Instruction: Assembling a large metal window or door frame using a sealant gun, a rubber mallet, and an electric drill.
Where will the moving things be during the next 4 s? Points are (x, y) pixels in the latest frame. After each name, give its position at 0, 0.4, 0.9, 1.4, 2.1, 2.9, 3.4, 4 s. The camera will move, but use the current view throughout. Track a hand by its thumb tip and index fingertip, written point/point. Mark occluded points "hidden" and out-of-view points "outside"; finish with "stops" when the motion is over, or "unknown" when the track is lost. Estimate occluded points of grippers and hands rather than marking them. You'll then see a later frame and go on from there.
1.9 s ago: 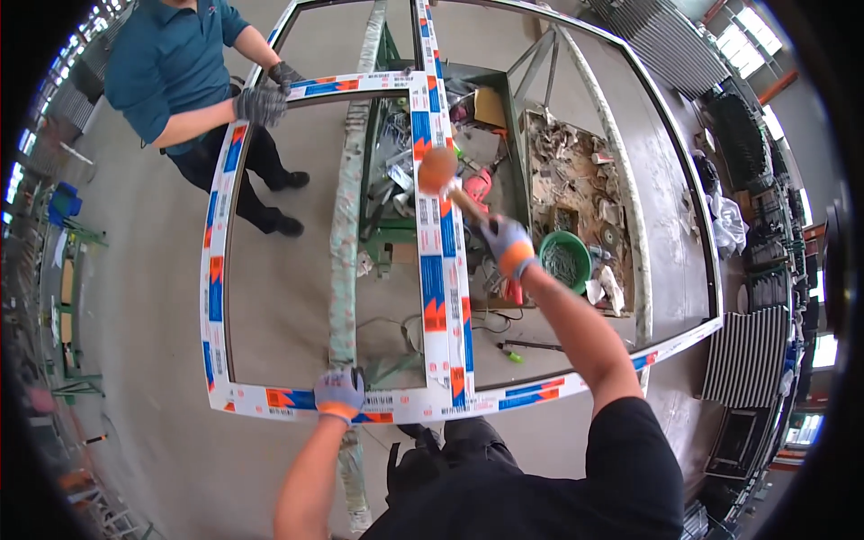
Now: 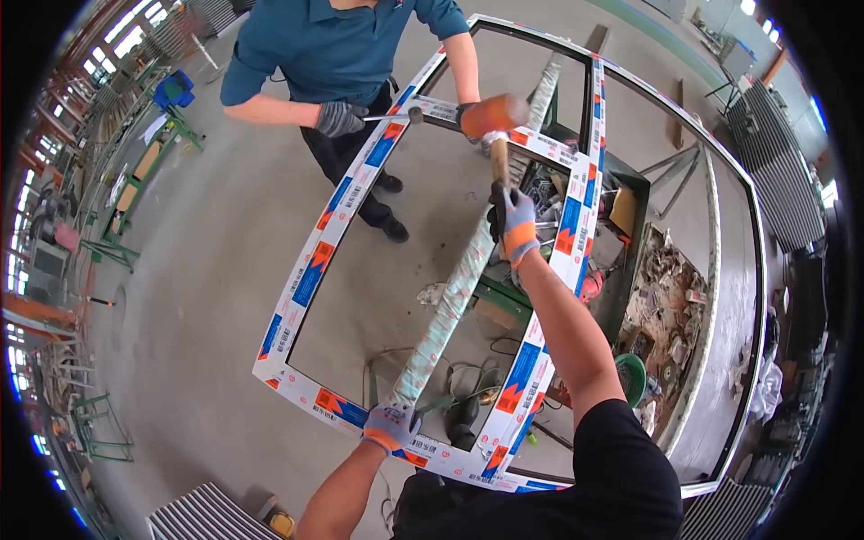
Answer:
rubber mallet with wooden handle: (497, 139) (396, 177) (374, 73) (373, 187) (411, 291) (344, 414) (546, 451) (610, 428)
left hand: (418, 419)/(406, 416) (418, 423)/(406, 417) (425, 424)/(413, 420) (423, 419)/(411, 415) (430, 412)/(417, 413) (424, 410)/(419, 407) (413, 402)/(402, 400) (377, 391)/(374, 384)
right hand: (497, 184)/(491, 199) (422, 211)/(435, 215) (401, 122)/(405, 124) (403, 210)/(422, 213) (448, 321)/(457, 330) (392, 440)/(410, 430) (527, 484)/(532, 487) (598, 456)/(604, 456)

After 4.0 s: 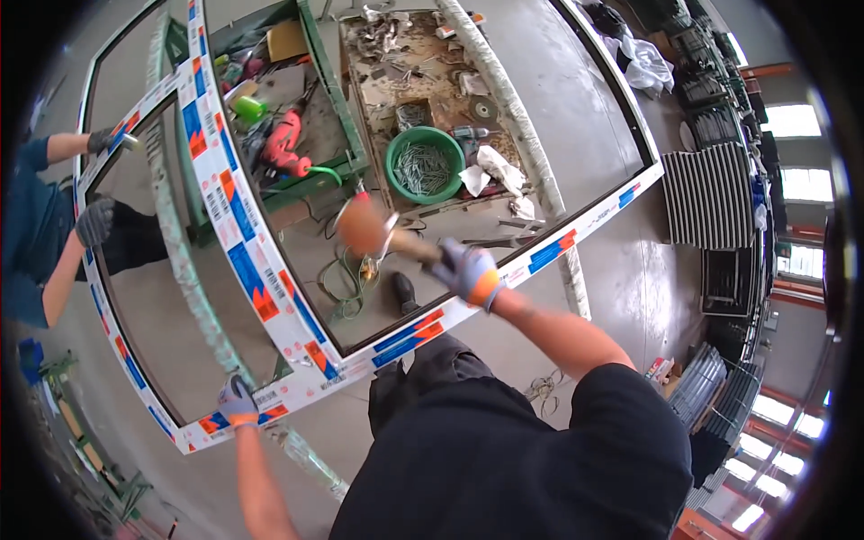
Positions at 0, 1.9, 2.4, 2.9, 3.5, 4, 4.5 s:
rubber mallet with wooden handle: (391, 238) (490, 126) (490, 126) (490, 126) (490, 126) (490, 126) hidden
green cordless drill: (468, 140) (486, 147) (550, 190) (538, 251) (548, 243) (537, 250) (444, 323)
left hand: (237, 382)/(234, 378) (236, 395)/(232, 392) (235, 374)/(228, 370) (246, 341)/(243, 331) (416, 189)/(408, 187) (418, 192)/(411, 181) (369, 401)/(359, 388)
right hand: (433, 266)/(447, 257) (480, 148)/(482, 146) (541, 187)/(539, 175) (547, 240)/(534, 221) (552, 252)/(529, 234) (548, 248)/(531, 241) (453, 327)/(439, 311)

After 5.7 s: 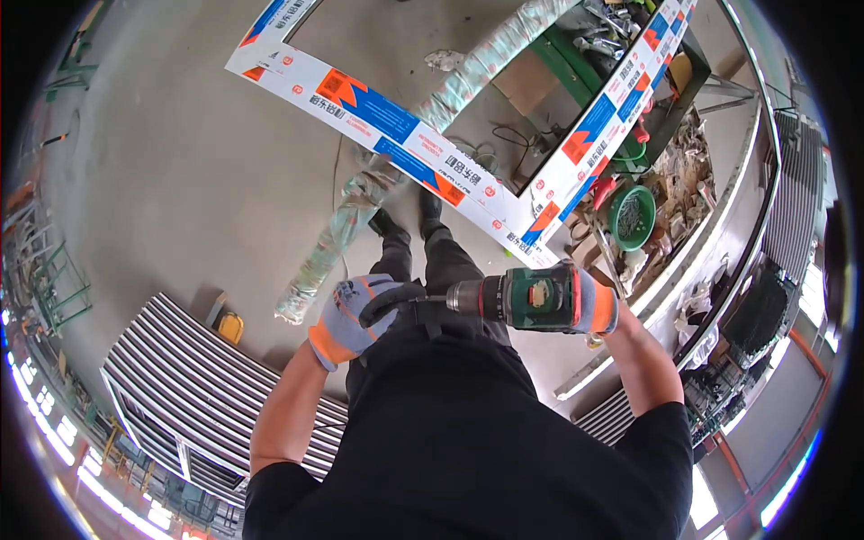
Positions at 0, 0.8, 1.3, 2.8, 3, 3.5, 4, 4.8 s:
green cordless drill: (527, 298) (486, 343) (540, 296) (500, 69) (500, 69) (500, 71) (501, 73) (503, 79)
left hand: (397, 309)/(416, 291) (368, 341)/(382, 330) (391, 276)/(410, 256) (366, 97)/(357, 90) (366, 98)/(358, 90) unknown
right hand: (536, 327)/(526, 304) (494, 367)/(485, 338) (523, 325)/(515, 305) (507, 82)/(496, 83) (506, 83)/(494, 83) (510, 85)/(498, 93) (509, 86)/(500, 95) (518, 97)/(490, 84)

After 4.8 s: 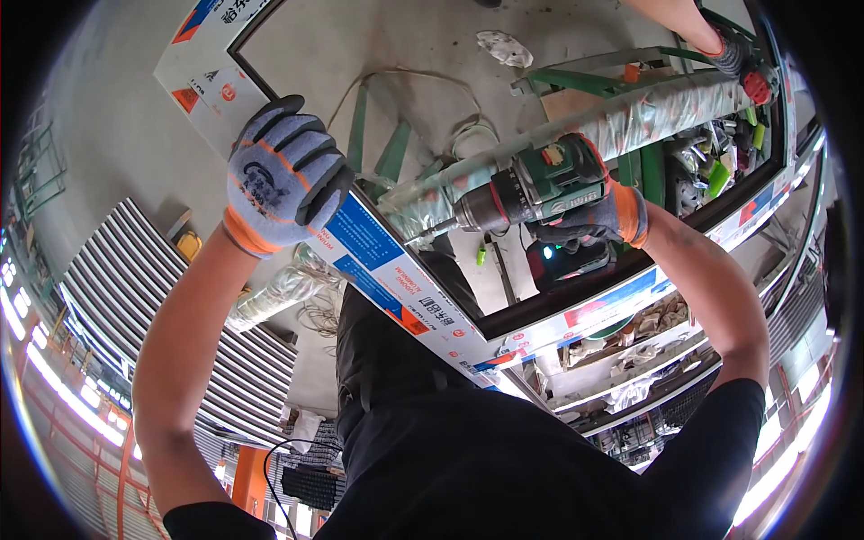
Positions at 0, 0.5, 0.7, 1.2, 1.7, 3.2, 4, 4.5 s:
green cordless drill: (551, 197) (536, 200) (536, 203) (544, 192) (540, 197) (516, 206) (657, 283) (503, 457)
left hand: (336, 181)/(331, 165) (339, 183)/(329, 168) (339, 183)/(329, 168) (338, 189)/(331, 167) (339, 192)/(329, 169) (346, 185)/(334, 167) (381, 157)/(363, 134) (408, 355)/(415, 332)
right hand: (554, 235)/(529, 196) (538, 230)/(521, 202) (538, 232)/(518, 205) (542, 239)/(518, 206) (543, 235)/(517, 205) (521, 228)/(489, 194) (655, 300)/(646, 232) (499, 459)/(511, 442)

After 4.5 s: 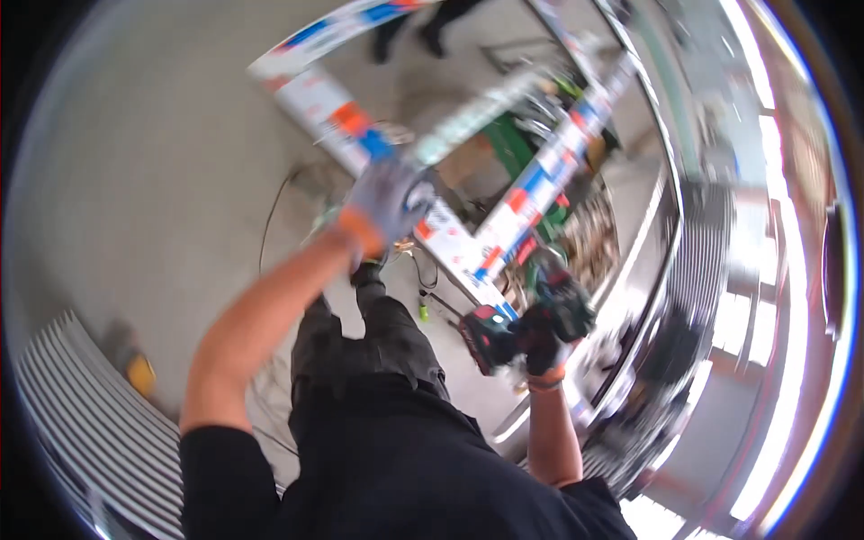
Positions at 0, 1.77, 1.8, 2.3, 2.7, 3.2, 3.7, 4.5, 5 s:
green cordless drill: (540, 319) (479, 245) (480, 246) (485, 245) (480, 233) (437, 212) (431, 211) (449, 218) (439, 153)
metal screw: hidden hidden hidden (576, 245) (563, 242) (543, 216) (542, 215) (545, 216) (504, 179)
left hand: (425, 209)/(425, 177) (483, 234)/(475, 247) (483, 234)/(476, 247) (488, 231)/(484, 247) (487, 229)/(484, 246) (442, 215)/(446, 215) (433, 213)/(442, 214) (449, 216)/(453, 214) (449, 131)/(444, 168)
right hand: (538, 317)/(535, 306) (561, 244)/(561, 246) (566, 244)/(565, 243) (584, 246)/(578, 247) (573, 248)/(564, 246) (558, 223)/(550, 221) (558, 222)/(550, 219) (560, 218)/(552, 220) (536, 165)/(566, 165)

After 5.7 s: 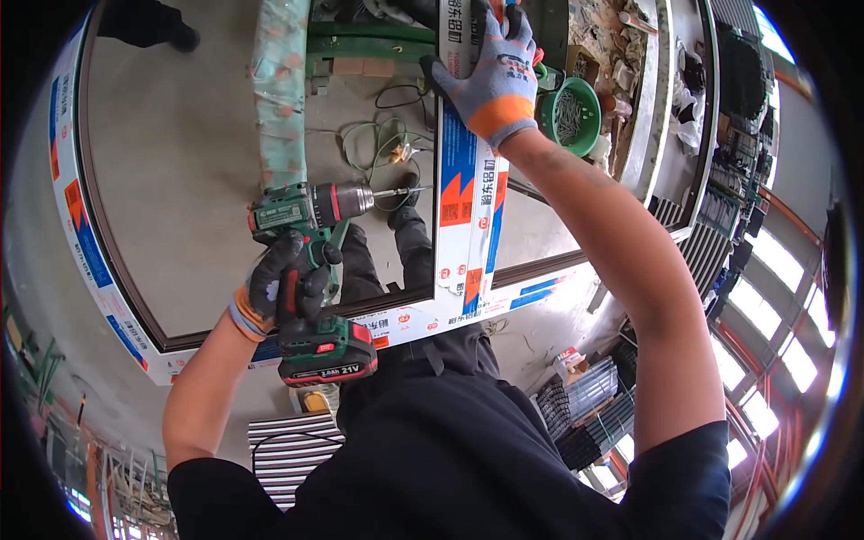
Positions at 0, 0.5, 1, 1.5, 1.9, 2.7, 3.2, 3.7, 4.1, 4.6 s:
green cordless drill: (305, 256) (317, 254) (319, 254) (321, 256) (321, 254) (323, 256) (323, 255) (323, 254) (333, 253) (342, 255)
left hand: (290, 234)/(333, 258) (307, 230)/(342, 254) (316, 237)/(346, 255) (316, 238)/(346, 258) (315, 239)/(345, 259) (316, 242)/(340, 262) (315, 241)/(338, 262) (319, 239)/(338, 262) (328, 237)/(351, 262) (335, 236)/(359, 263)

